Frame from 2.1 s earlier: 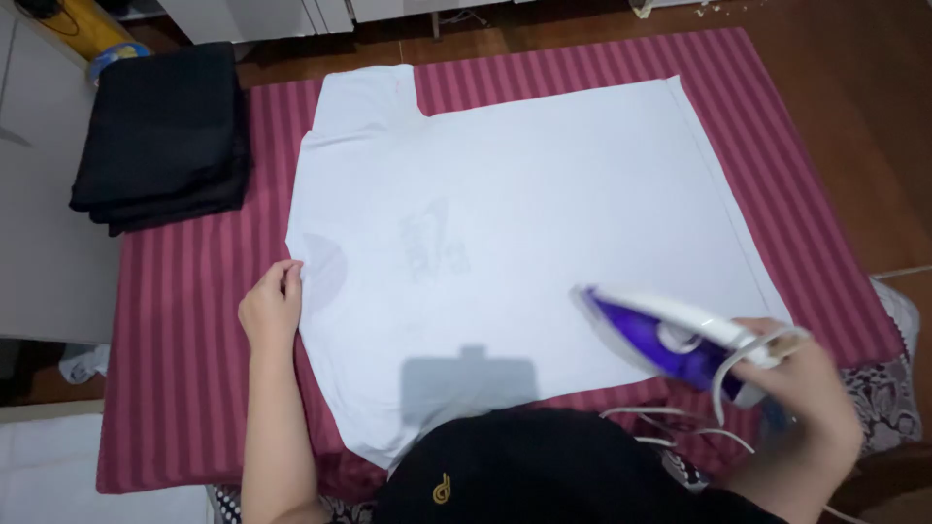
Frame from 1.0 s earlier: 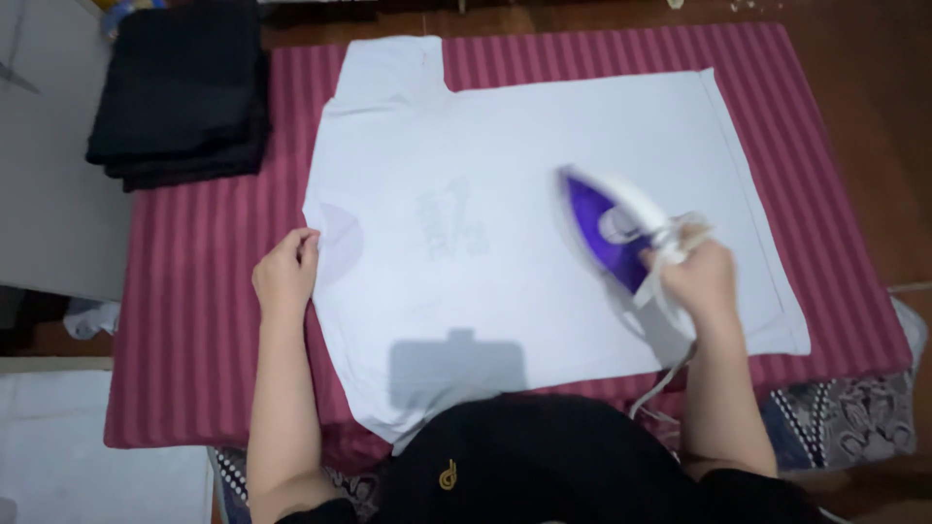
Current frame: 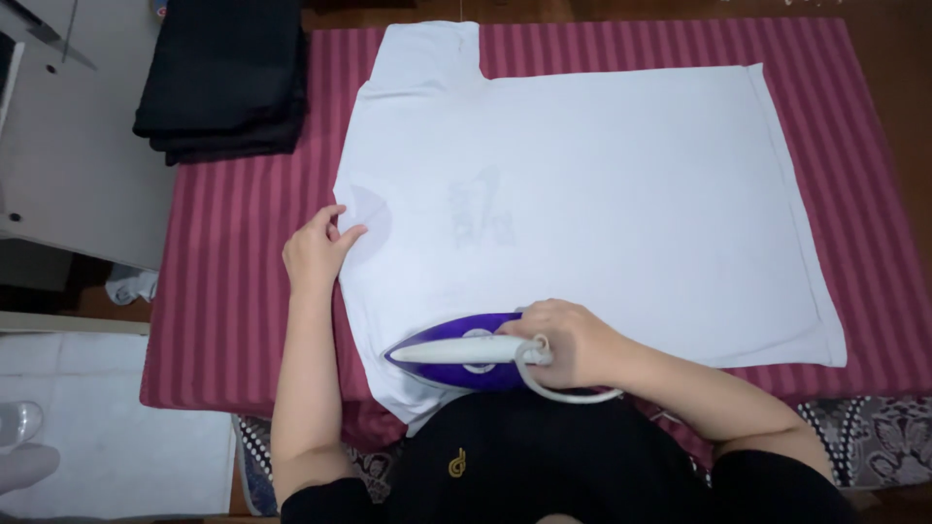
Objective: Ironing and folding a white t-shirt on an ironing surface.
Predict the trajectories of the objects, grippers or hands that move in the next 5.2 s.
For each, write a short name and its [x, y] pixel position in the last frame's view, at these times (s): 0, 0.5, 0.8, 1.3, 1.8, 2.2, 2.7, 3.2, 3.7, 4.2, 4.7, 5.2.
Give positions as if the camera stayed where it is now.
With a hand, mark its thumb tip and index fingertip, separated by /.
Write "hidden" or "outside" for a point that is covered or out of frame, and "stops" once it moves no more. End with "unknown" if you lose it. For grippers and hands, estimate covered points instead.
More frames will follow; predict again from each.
purple and white iron: [469, 352] [475, 315] [450, 271] [443, 239] [661, 176] [694, 176] [414, 169] [462, 191] [700, 150] [707, 146] [651, 219] [527, 165]
left hand: [364, 233]/[339, 213] [335, 187]/[322, 189] [329, 185]/[321, 190] [334, 183]/[322, 185] [378, 185]/[350, 149] [376, 183]/[345, 155] [353, 188]/[319, 160] [354, 189]/[337, 155] [413, 150]/[389, 117] [448, 156]/[437, 118] [342, 171]/[333, 144] [339, 181]/[332, 157]
right hand: [528, 363]/[501, 337] [529, 320]/[511, 295] [494, 278]/[481, 243] [483, 243]/[472, 212] [694, 197]/[718, 172] [724, 200]/[742, 186] [430, 172]/[433, 149] [501, 198]/[494, 174] [724, 158]/[743, 146] [735, 155]/[748, 144] [707, 239]/[697, 202] [559, 176]/[558, 150]

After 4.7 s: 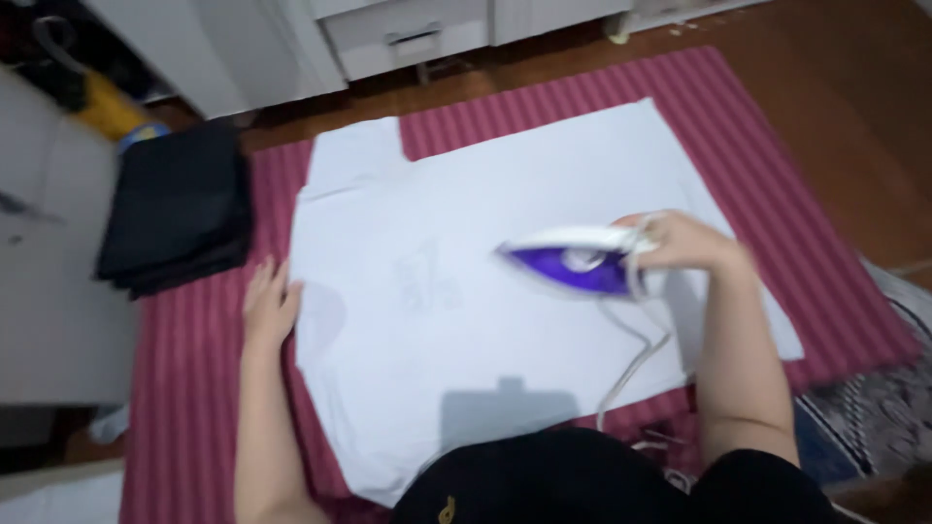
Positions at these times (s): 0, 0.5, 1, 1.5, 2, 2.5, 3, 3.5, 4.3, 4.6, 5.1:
purple and white iron: [580, 261] [456, 240] [661, 192] [702, 272] [691, 210] [658, 167] [738, 305] [603, 310] [685, 288] [551, 368] [673, 233]
left hand: [296, 282]/[283, 259] [293, 293]/[283, 272] [295, 294]/[285, 274] [294, 293]/[284, 273] [296, 293]/[286, 273] [294, 294]/[284, 274] [296, 289]/[288, 269] [295, 297]/[285, 277] [305, 299]/[288, 309] stops
right hand: [631, 267]/[615, 236] [485, 243]/[480, 221] [689, 197]/[697, 184] [741, 299]/[750, 268] [728, 220]/[734, 199] [696, 177]/[697, 150] [767, 335]/[785, 324] [648, 336]/[641, 307] [737, 319]/[743, 284] [606, 389]/[584, 353] [703, 255]/[716, 230]

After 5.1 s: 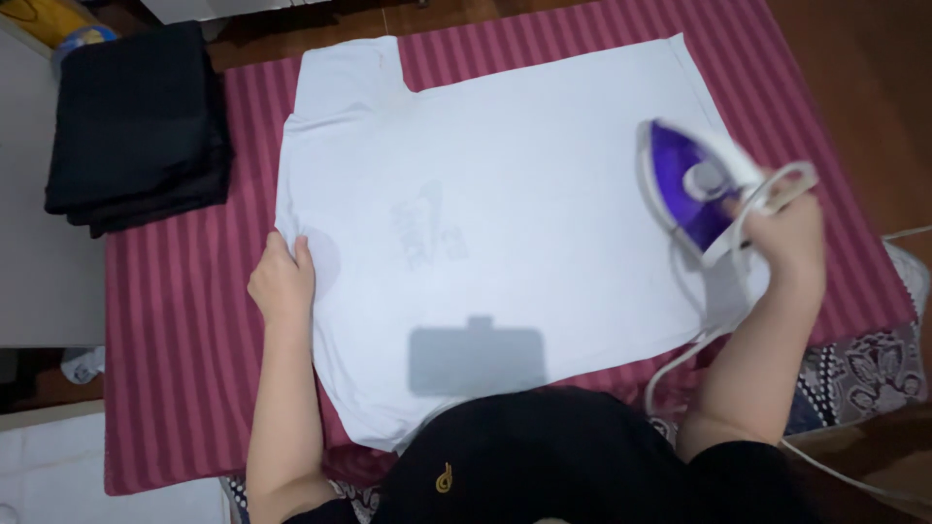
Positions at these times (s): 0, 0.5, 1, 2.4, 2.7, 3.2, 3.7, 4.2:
purple and white iron: [696, 185] [666, 211] [599, 243] [553, 241] [549, 225] [621, 176] [584, 245] [693, 248]
right hand: [726, 211]/[743, 184] [714, 230]/[717, 197] [653, 251]/[645, 212] [604, 256]/[581, 214] [603, 242]/[583, 200] [681, 167]/[670, 150] [597, 306]/[598, 249] [733, 288]/[743, 266]

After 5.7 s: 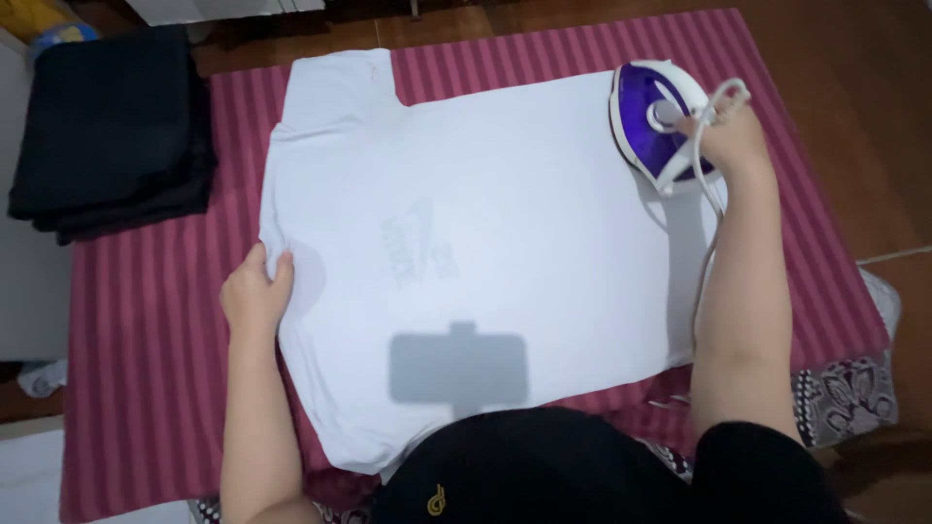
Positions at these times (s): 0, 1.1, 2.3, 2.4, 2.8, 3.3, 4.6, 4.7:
purple and white iron: [658, 122] [609, 170] [583, 222] [560, 186] [529, 149] [612, 329] [663, 152] [651, 162]
left hand: [288, 255]/[267, 269] [280, 239]/[267, 244] [281, 250]/[264, 258] stops
right hand: [679, 128]/[693, 122] [633, 172]/[642, 152] [611, 232]/[622, 208] [581, 190]/[597, 169] [550, 150]/[565, 136] [656, 354]/[645, 324] [687, 160]/[690, 154] [674, 171]/[682, 163]

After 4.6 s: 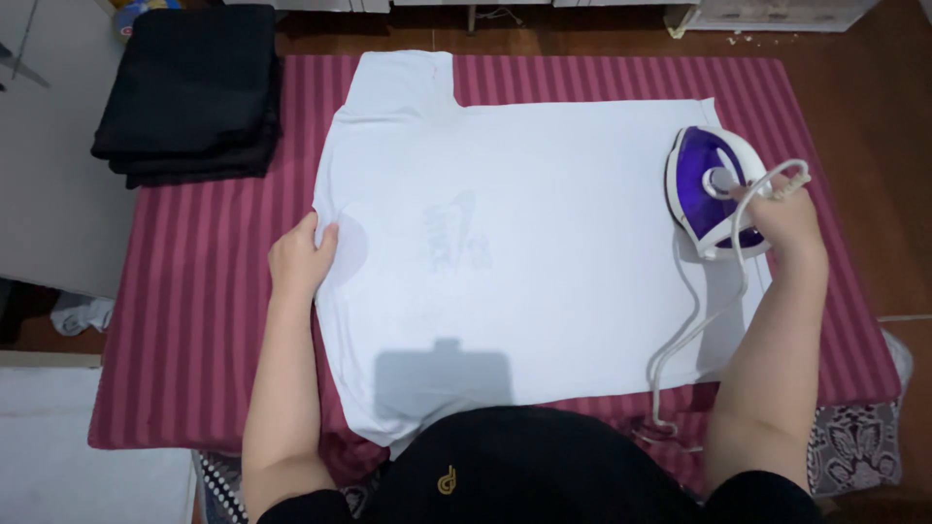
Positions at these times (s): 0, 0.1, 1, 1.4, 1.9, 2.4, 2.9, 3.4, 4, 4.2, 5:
purple and white iron: [714, 186] [700, 194] [485, 208] [470, 180] [388, 181] [385, 163] [495, 261] [448, 319] [433, 329] [480, 346] [681, 357]
left hand: [334, 225]/[316, 233] [333, 227]/[316, 233] [329, 228]/[313, 228] [306, 223]/[298, 217] [312, 226]/[300, 231] [316, 231]/[304, 237] [317, 232]/[306, 238] [306, 227]/[299, 231] [323, 250]/[304, 241] stops
right hand: [737, 196]/[740, 191] [722, 205]/[730, 199] [518, 214]/[514, 178] [501, 180]/[495, 159] [411, 178]/[407, 160] [401, 161]/[413, 149] [536, 262]/[515, 238] [487, 333]/[461, 308] [477, 345]/[448, 330] [524, 352]/[495, 339] [730, 391]/[723, 352]

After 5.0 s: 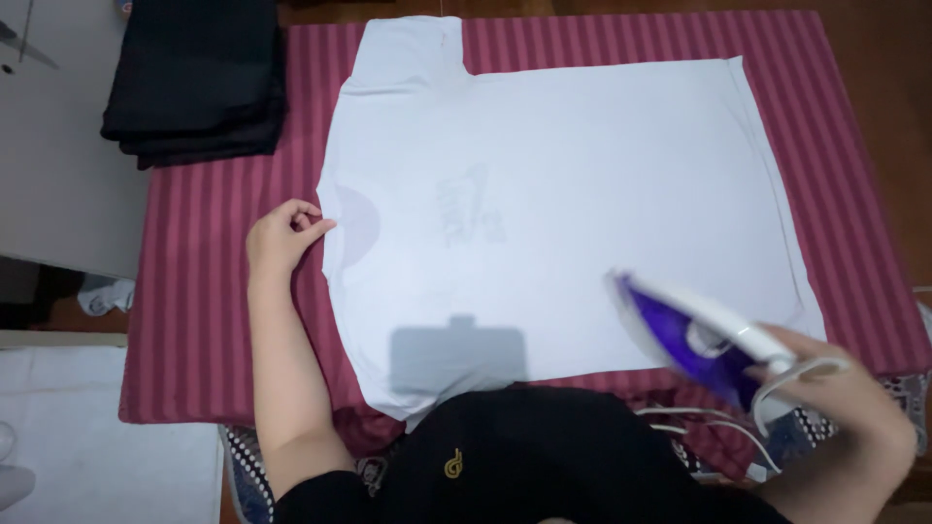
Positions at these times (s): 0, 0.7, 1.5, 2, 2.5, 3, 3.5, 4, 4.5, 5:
purple and white iron: [699, 339] [511, 326] [708, 293] [735, 200] [755, 132] [811, 319] [786, 277] [646, 141] [622, 163] [644, 354]
right hand: [749, 374]/[744, 334] [560, 344]/[531, 325] [731, 326]/[750, 300] [755, 213]/[771, 203] [775, 136]/[795, 129] [842, 350]/[865, 339] [832, 308]/[829, 279] [669, 147]/[678, 124] [651, 167]/[660, 154] [701, 381]/[678, 344]

